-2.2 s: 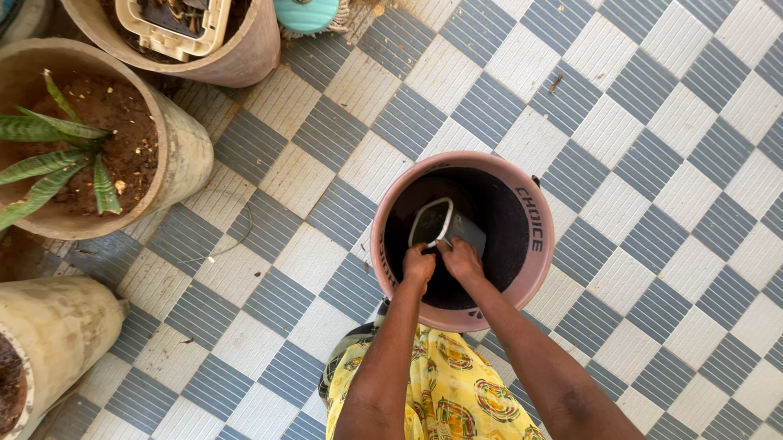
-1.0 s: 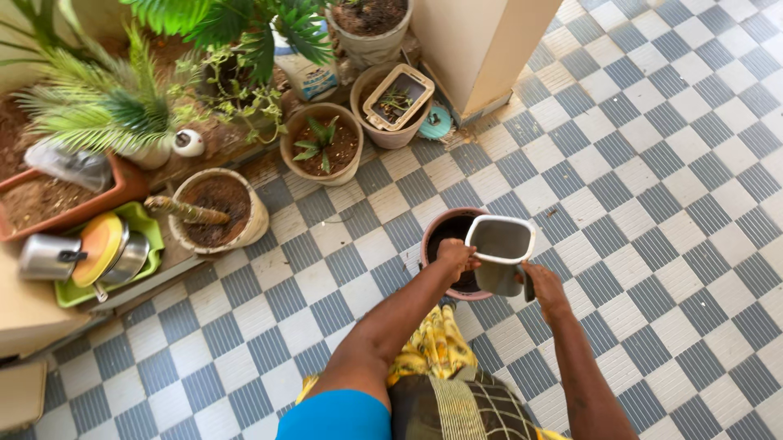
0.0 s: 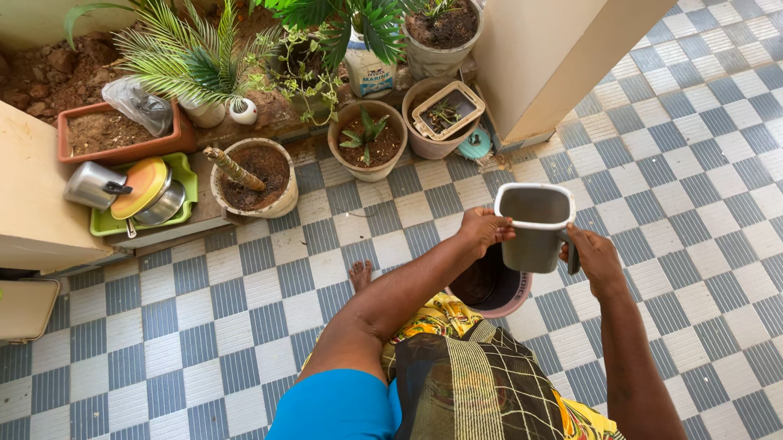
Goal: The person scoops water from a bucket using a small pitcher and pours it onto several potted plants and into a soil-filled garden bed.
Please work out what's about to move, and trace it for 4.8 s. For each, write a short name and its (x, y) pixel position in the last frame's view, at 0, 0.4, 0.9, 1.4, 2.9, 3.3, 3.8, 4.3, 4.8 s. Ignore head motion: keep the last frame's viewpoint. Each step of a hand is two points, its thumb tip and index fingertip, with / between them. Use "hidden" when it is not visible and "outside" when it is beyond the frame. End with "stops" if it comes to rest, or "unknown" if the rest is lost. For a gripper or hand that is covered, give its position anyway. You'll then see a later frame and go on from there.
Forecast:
gray pitcher with white rim: (535, 226) (490, 130) (410, 57) (403, 65) (407, 51) (407, 53) (406, 50) (403, 49) (397, 45)
left hand: (510, 218)/(504, 216) (464, 137)/(455, 133) (391, 76)/(392, 78) (383, 87)/(387, 88) (391, 82)/(396, 83) (393, 84)/(398, 86) (392, 83)/(396, 84) (390, 80)/(393, 81) (386, 76)/(388, 76)
right hand: (573, 227)/(563, 241) (526, 120)/(525, 142) (423, 40)/(445, 56) (405, 49)/(433, 58) (402, 38)/(431, 37) (404, 41)/(432, 37) (401, 38)/(428, 32) (400, 37)/(427, 27) (400, 34)/(426, 22)

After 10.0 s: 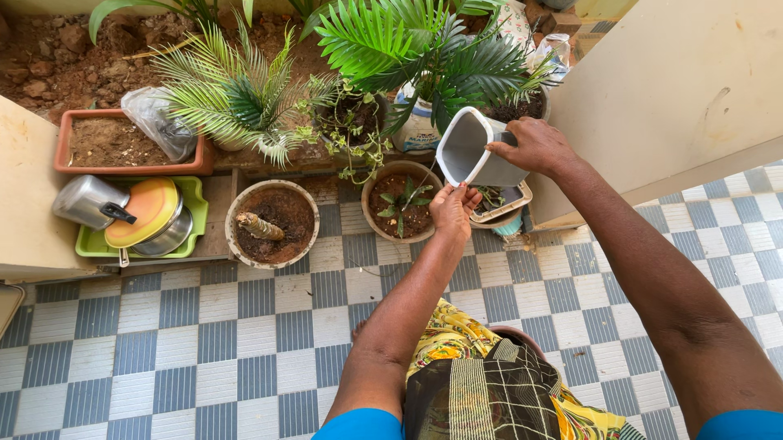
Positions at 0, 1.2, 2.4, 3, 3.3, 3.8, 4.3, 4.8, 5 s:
left hand: (462, 183)/(463, 181) (485, 188)/(469, 166) (475, 181)/(473, 172) (480, 176)/(478, 169) stops
right hand: (487, 150)/(511, 140) (498, 146)/(522, 128) (491, 145)/(518, 135) (497, 158)/(513, 110) (496, 133)/(514, 116) (498, 130)/(507, 112) stops

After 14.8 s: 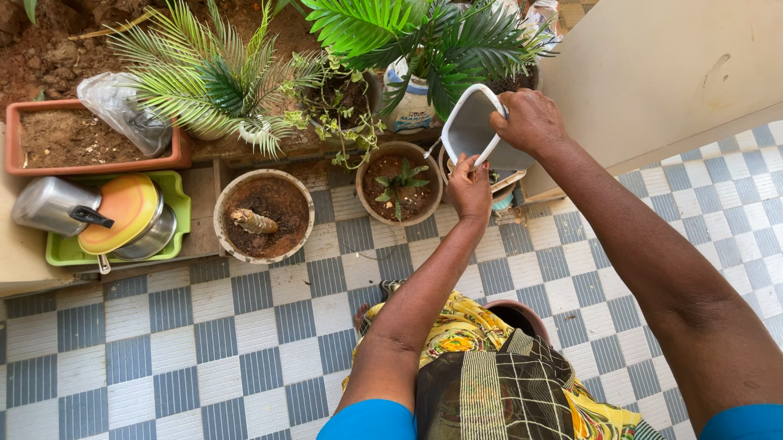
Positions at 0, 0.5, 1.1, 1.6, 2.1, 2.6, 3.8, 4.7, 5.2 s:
gray pitcher with white rim: (485, 130) (485, 129) (486, 120) (481, 109) (479, 103) (478, 105) (456, 204) (449, 188) (438, 191)
left hand: (485, 163)/(479, 158) (485, 164)/(480, 157) (485, 156)/(480, 149) (481, 146)/(476, 139) (479, 142)/(474, 134) (480, 139)/(474, 134) (435, 200)/(429, 188) (400, 194)/(416, 186) (400, 200)/(394, 184)
right hand: (496, 117)/(504, 106) (499, 118)/(508, 110) (496, 109)/(505, 100) (492, 97)/(499, 88) (489, 91)/(498, 82) (488, 92)/(497, 84) (487, 206)/(481, 186) (471, 182)/(476, 174) (464, 182)/(469, 175)

